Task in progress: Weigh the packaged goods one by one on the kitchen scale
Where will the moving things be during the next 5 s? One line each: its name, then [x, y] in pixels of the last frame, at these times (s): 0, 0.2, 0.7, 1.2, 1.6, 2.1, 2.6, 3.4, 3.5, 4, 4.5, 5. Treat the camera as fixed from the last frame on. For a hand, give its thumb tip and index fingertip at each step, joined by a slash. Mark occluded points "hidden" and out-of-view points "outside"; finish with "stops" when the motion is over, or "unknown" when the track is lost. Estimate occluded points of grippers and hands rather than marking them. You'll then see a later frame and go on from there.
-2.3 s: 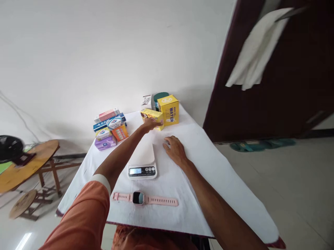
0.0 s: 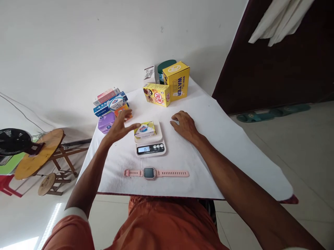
white and yellow soap box: [145, 130] [145, 130] [147, 116] [155, 82] stops
white and blue soap box: [117, 103] [117, 103] [117, 103] [117, 103] [117, 103] [117, 103] [117, 103] [118, 101] [119, 102] [148, 129] [146, 130] [147, 110]
left hand: [140, 126]/[134, 113] [138, 124]/[132, 109] [146, 123]/[146, 113] [153, 88]/[155, 78] [158, 100]/[156, 83] [115, 124]/[101, 117] [118, 123]/[102, 121] [120, 108]/[115, 102] [122, 109]/[117, 101] [149, 136]/[146, 125] [138, 122]/[133, 106] [146, 117]/[145, 107]

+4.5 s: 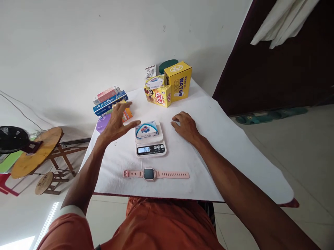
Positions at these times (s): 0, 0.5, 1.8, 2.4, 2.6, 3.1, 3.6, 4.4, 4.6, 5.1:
white and blue soap box: [147, 130] [148, 109] [155, 72] stops
purple tissue pack: [103, 124] [103, 124] [103, 124] [106, 123] [103, 129] [142, 123] [144, 124] [147, 121] [162, 101] [188, 100]
left hand: [139, 122]/[134, 105] [146, 116]/[146, 107] [122, 121]/[106, 110] [115, 126]/[99, 124] [111, 133]/[93, 128] [149, 132]/[129, 115] [147, 133]/[126, 116] [149, 130]/[146, 109] [165, 112]/[157, 91] [193, 105]/[183, 94]
right hand: [173, 122]/[171, 122] [173, 122]/[171, 122] [172, 123]/[172, 123] [173, 123]/[172, 123] [173, 122]/[171, 123] [173, 122]/[171, 122] [173, 122]/[171, 122] [173, 124]/[173, 124] [174, 131]/[176, 135] [175, 132]/[174, 135]

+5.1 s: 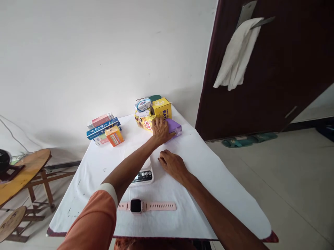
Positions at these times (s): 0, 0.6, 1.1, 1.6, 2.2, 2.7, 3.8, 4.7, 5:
orange and yellow pack: [114, 135] [114, 135] [114, 136] [110, 137] [133, 149] [132, 150] [146, 130] stops
left hand: [176, 134]/[167, 123] [117, 135]/[104, 128] [120, 133]/[105, 130] [114, 137]/[100, 129] [141, 152]/[125, 136] [134, 153]/[127, 131] [144, 135]/[150, 122] [104, 124]/[97, 119] [103, 124]/[97, 122]
right hand: [162, 158]/[161, 161] [160, 158]/[163, 162] [154, 154]/[156, 158] stops

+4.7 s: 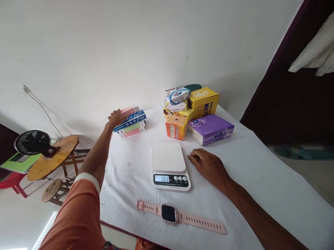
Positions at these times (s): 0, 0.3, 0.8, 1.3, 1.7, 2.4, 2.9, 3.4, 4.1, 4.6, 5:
pink toothpaste box: [126, 112] [126, 111] [135, 120] [168, 150] [169, 152] [179, 122] [185, 111] [182, 113] stops
long blue toothpaste box: [130, 121] [130, 121] [130, 121] [130, 121] [130, 121] [130, 121] [130, 121] [130, 121] [129, 124] [152, 151] [164, 154]
left hand: [127, 116]/[120, 111] [127, 116]/[120, 113] [131, 128]/[124, 119] [162, 157]/[157, 146] [159, 152]/[155, 131] [172, 130]/[173, 118] [180, 119]/[180, 105] [156, 123]/[154, 109] [127, 128]/[124, 124] [144, 159]/[141, 148] [160, 160]/[158, 150]
right hand: [189, 155]/[192, 160] [189, 154]/[192, 160] [190, 155]/[191, 160] [191, 153]/[190, 156] [191, 153]/[190, 156] [191, 154]/[193, 159] [191, 154]/[193, 159] [190, 155]/[194, 161] [189, 154]/[193, 160] [190, 154]/[194, 159] [195, 149]/[195, 157]

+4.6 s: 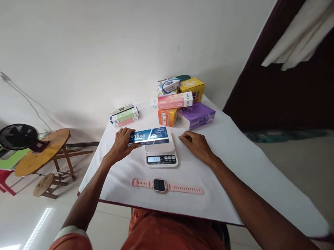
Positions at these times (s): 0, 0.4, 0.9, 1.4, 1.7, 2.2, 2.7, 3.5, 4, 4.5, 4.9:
long blue toothpaste box: [147, 136] [158, 138] [160, 139] [166, 120] [176, 86] [177, 87] stops
light green toothpaste box: [124, 115] [124, 115] [124, 115] [124, 115] [124, 115] [124, 115] [124, 115] [130, 116] [131, 126] [130, 129] [130, 129]
black and white slim box: [122, 108] [122, 108] [122, 108] [122, 108] [122, 108] [122, 108] [122, 108] [127, 111] [129, 117] [128, 120] [130, 122]
left hand: [140, 143]/[137, 134] [154, 144]/[152, 136] [155, 143]/[152, 125] [158, 126]/[158, 116] [175, 91]/[171, 83] [177, 93]/[171, 81] [128, 116]/[123, 109] [132, 124]/[125, 114] [131, 133]/[127, 118] [130, 135]/[126, 126] [128, 136]/[126, 127]
right hand: [180, 138]/[183, 143] [185, 133]/[184, 141] [185, 133]/[185, 141] [185, 133]/[186, 142] [184, 135]/[186, 142] [183, 135]/[187, 142] stops

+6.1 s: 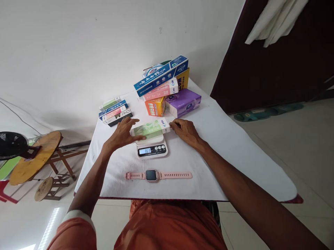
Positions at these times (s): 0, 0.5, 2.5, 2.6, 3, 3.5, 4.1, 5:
light green toothpaste box: [150, 129] [149, 125] [196, 113] [196, 113] [196, 113] [196, 113] [196, 113] hidden
light green toothpaste box: [110, 103] [110, 103] [113, 103] [112, 103] [107, 104] [148, 127] [148, 127] [204, 106]
left hand: [145, 138]/[141, 123] [143, 135]/[140, 127] [113, 106]/[110, 107] [111, 105]/[108, 105] [105, 107]/[102, 106] [145, 129]/[141, 128] [140, 130]/[139, 121] [194, 117]/[192, 109]
right hand: [171, 123]/[172, 129] [175, 131]/[178, 136] unknown

